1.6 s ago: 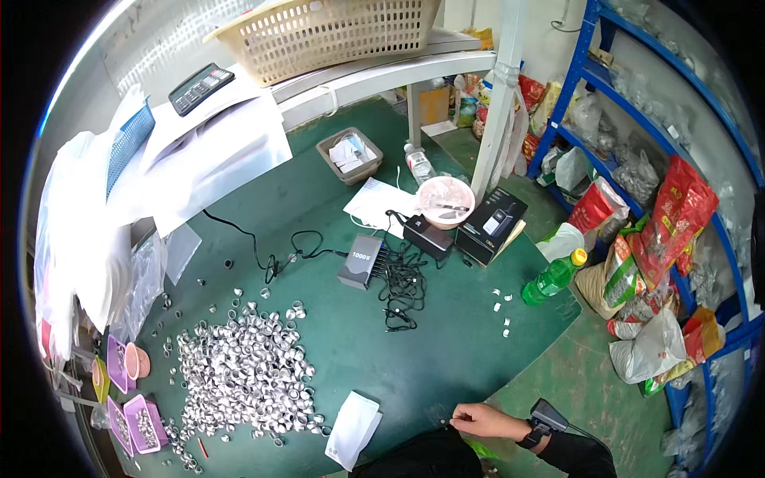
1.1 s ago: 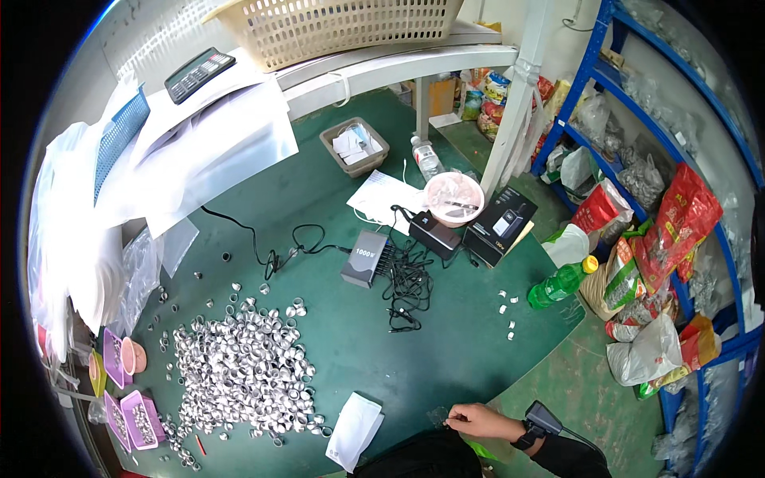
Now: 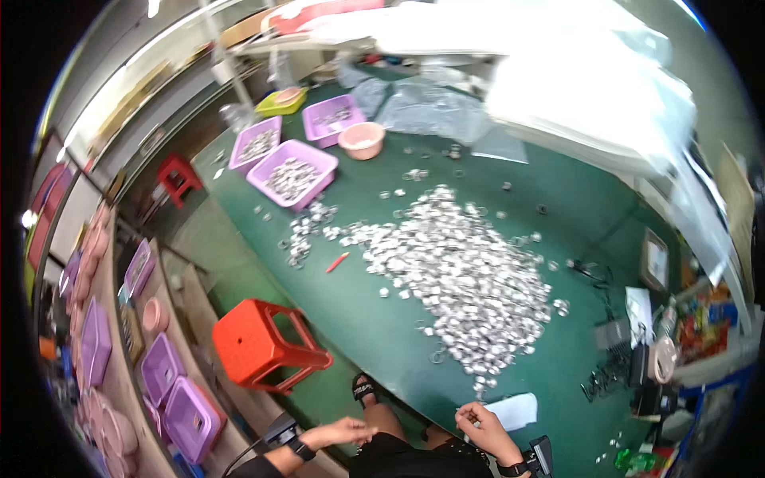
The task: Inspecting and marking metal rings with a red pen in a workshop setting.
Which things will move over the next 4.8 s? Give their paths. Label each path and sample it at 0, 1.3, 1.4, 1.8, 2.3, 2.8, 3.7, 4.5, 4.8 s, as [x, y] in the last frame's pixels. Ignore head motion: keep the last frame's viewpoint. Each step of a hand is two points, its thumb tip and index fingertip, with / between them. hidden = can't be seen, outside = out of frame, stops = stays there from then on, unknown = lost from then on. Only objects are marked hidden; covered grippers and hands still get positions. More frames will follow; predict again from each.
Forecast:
red marking pen: [337, 262] [337, 262] [337, 262] [337, 262] [337, 262] [337, 265] [356, 287] [355, 279] [355, 279]
red plastic stool: [263, 344] [306, 379] [307, 379] [286, 317] stops
left hand: [379, 430]/[368, 442] [324, 397]/[334, 398] [327, 397]/[338, 399] [279, 328]/[278, 327] [286, 312]/[289, 307] [291, 279]/[294, 246] [285, 252]/[288, 240] [270, 231]/[268, 220] [265, 205]/[266, 196]
right hand: [457, 419]/[458, 415] [350, 371]/[354, 361] [350, 371]/[354, 362] [346, 375]/[350, 366] [344, 366]/[348, 364] [335, 272]/[342, 263] [359, 300]/[364, 297] [308, 282]/[310, 274] [287, 245]/[292, 236]

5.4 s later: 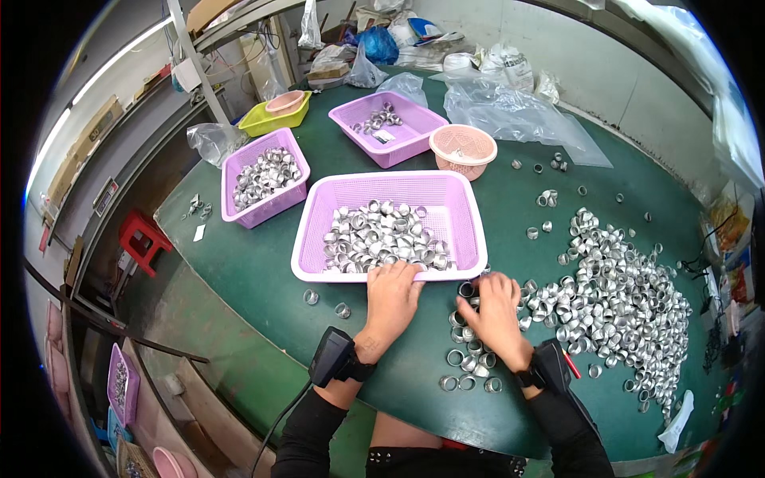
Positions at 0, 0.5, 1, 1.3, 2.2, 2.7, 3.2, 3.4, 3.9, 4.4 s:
silver metal ring: hidden hidden [414, 349] [420, 350] [453, 396] [481, 430] [479, 423] [480, 421] [477, 426] [478, 428]
silver metal ring: hidden hidden hidden hidden [488, 414] [497, 431] [494, 429] [498, 428] [501, 435] [508, 427]
left hand: [415, 283]/[414, 276] [345, 311]/[324, 284] [419, 361]/[420, 335] [415, 359]/[415, 346] [442, 405]/[445, 397] [473, 444]/[482, 420] [468, 425]/[479, 411] [466, 417]/[482, 416] [461, 420]/[484, 419] [472, 440]/[477, 411]
right hand: [462, 305]/[478, 282] [460, 295]/[466, 263] [479, 361]/[479, 338] [435, 367]/[435, 349] [485, 428]/[494, 404] [493, 442]/[503, 423] [498, 437]/[498, 420] [508, 433]/[498, 420] [516, 434]/[494, 427] [507, 439]/[509, 421]

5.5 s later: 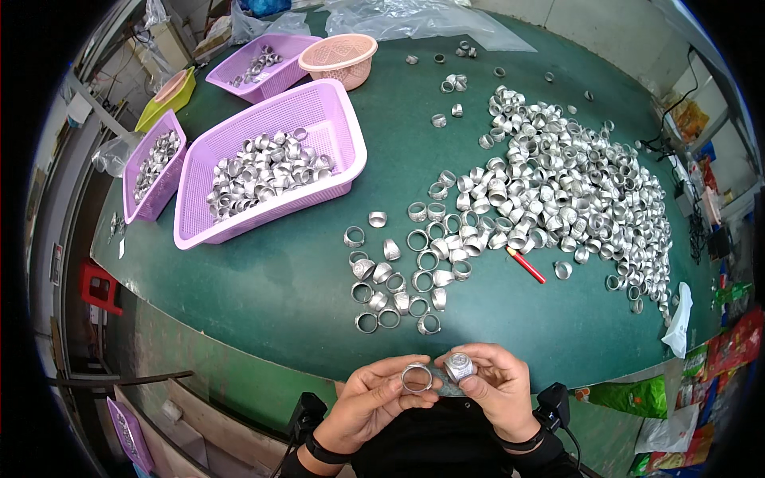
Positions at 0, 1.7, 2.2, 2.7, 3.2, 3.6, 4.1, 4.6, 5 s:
red marking pen: [526, 265] [476, 346] [457, 371] [452, 366] [452, 361] [461, 357] [500, 344] [532, 354] [534, 351]
silver metal ring: [416, 379] [410, 368] [408, 367] [400, 372] [406, 378] [409, 376] [408, 384] hidden hidden
silver metal ring: [459, 367] [465, 342] [465, 342] [465, 342] [465, 342] [465, 342] [466, 352] hidden hidden
left hand: [395, 381]/[425, 360] [410, 381]/[406, 363] [404, 379]/[404, 355] [398, 384]/[394, 360] [406, 390]/[400, 367] [407, 387]/[405, 367] [398, 379]/[416, 378] [336, 297]/[328, 329] [233, 159]/[228, 150]
right hand: [457, 383]/[454, 350] [490, 355]/[476, 334] [449, 372]/[444, 364] [442, 375]/[446, 360] [445, 371]/[434, 358] [449, 373]/[440, 361] [458, 370]/[470, 341] [500, 357]/[511, 342] [519, 341]/[513, 333]

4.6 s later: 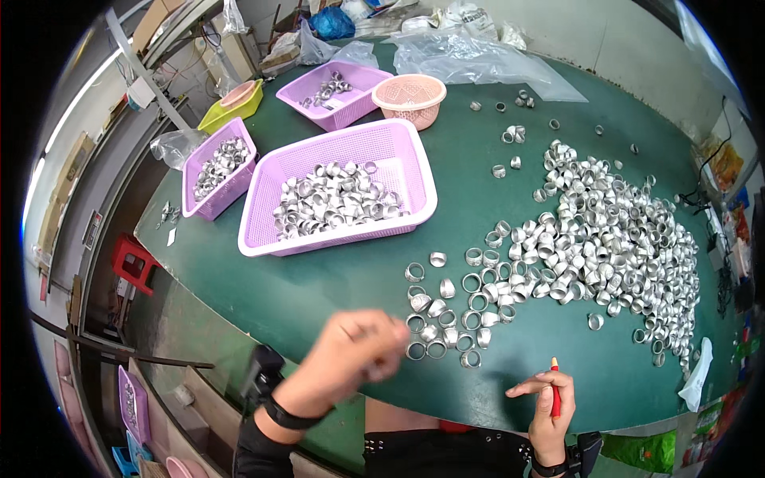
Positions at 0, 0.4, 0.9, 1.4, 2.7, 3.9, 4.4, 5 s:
large purple plastic basket: [337, 189] [337, 189] [337, 189] [337, 189] [337, 189] [312, 186] [447, 408] outside
red marking pen: [556, 390] [554, 385] [546, 348] [540, 353] hidden hidden hidden [488, 331]
left hand: [396, 323]/[383, 351] [300, 181]/[294, 171] [311, 224]/[306, 216] [360, 179]/[356, 179] [216, 112]/[217, 122] [212, 255]/[229, 244] [292, 272]/[328, 278] [468, 157]/[465, 164]
right hand: [526, 393]/[538, 381] [545, 380]/[540, 374] [534, 369]/[545, 342] [534, 384]/[537, 365] [449, 304]/[459, 298] [435, 213]/[432, 220] outside unknown

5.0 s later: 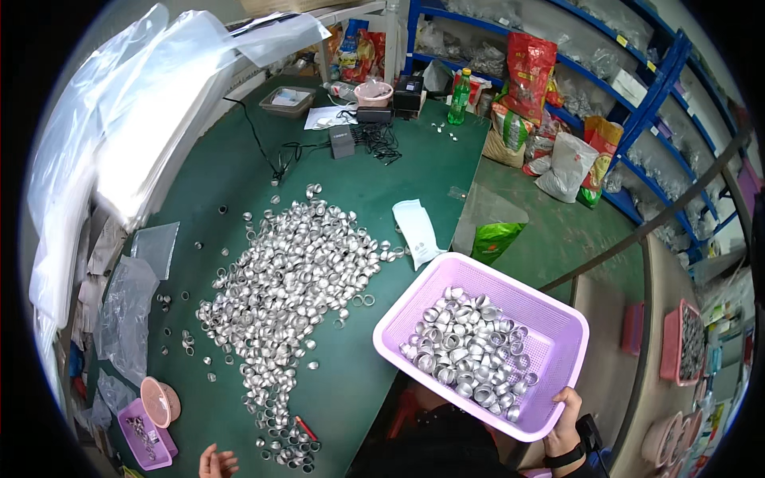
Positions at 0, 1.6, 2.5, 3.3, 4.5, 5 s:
large purple plastic basket: [482, 345] [516, 250] [518, 210] [548, 203] [421, 218] [422, 184]
white folded paper: [417, 232] [417, 232] [417, 232] [417, 232] [407, 134] [405, 119]
left hand: [216, 453]/[217, 443] [455, 284]/[458, 280] [489, 262]/[489, 260] [493, 251]/[492, 243] [404, 140]/[402, 143] [424, 143]/[416, 141]
right hand: [558, 396]/[545, 375] [568, 245]/[555, 247] [540, 219]/[540, 193] [581, 213]/[583, 207] [471, 193]/[471, 191] [418, 115]/[408, 111]

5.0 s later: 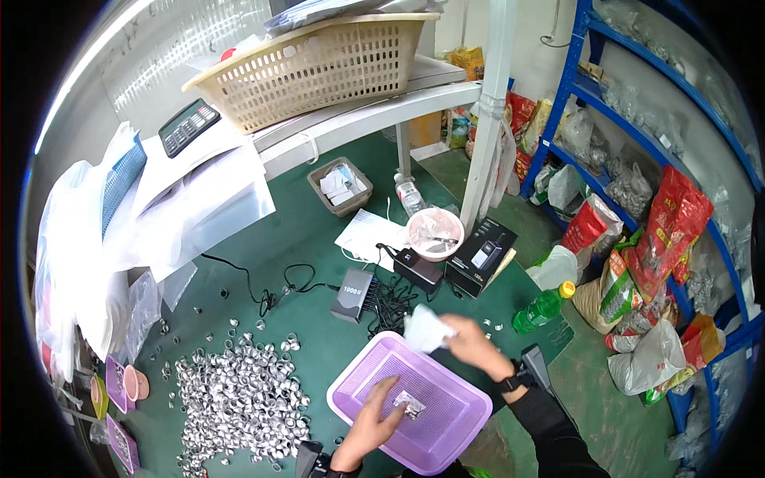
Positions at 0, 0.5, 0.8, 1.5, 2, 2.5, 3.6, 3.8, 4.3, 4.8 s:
large purple plastic basket: [410, 403] [410, 400] [410, 400] [424, 397] [366, 411] [237, 474] [193, 465] [165, 473] [156, 455] [156, 455]
white folded paper: [426, 329] [445, 235] [445, 234] [447, 231] hidden hidden hidden hidden hidden hidden
left hand: [398, 405]/[397, 389] [312, 468]/[316, 465] [317, 470]/[322, 469] [321, 474]/[323, 469] outside outside outside outside outside outside
right hand: [444, 334]/[435, 320] [453, 236]/[452, 227] [449, 253]/[448, 239] [489, 401]/[501, 383] [438, 462]/[439, 444] outside/[277, 465] outside outside outside outside

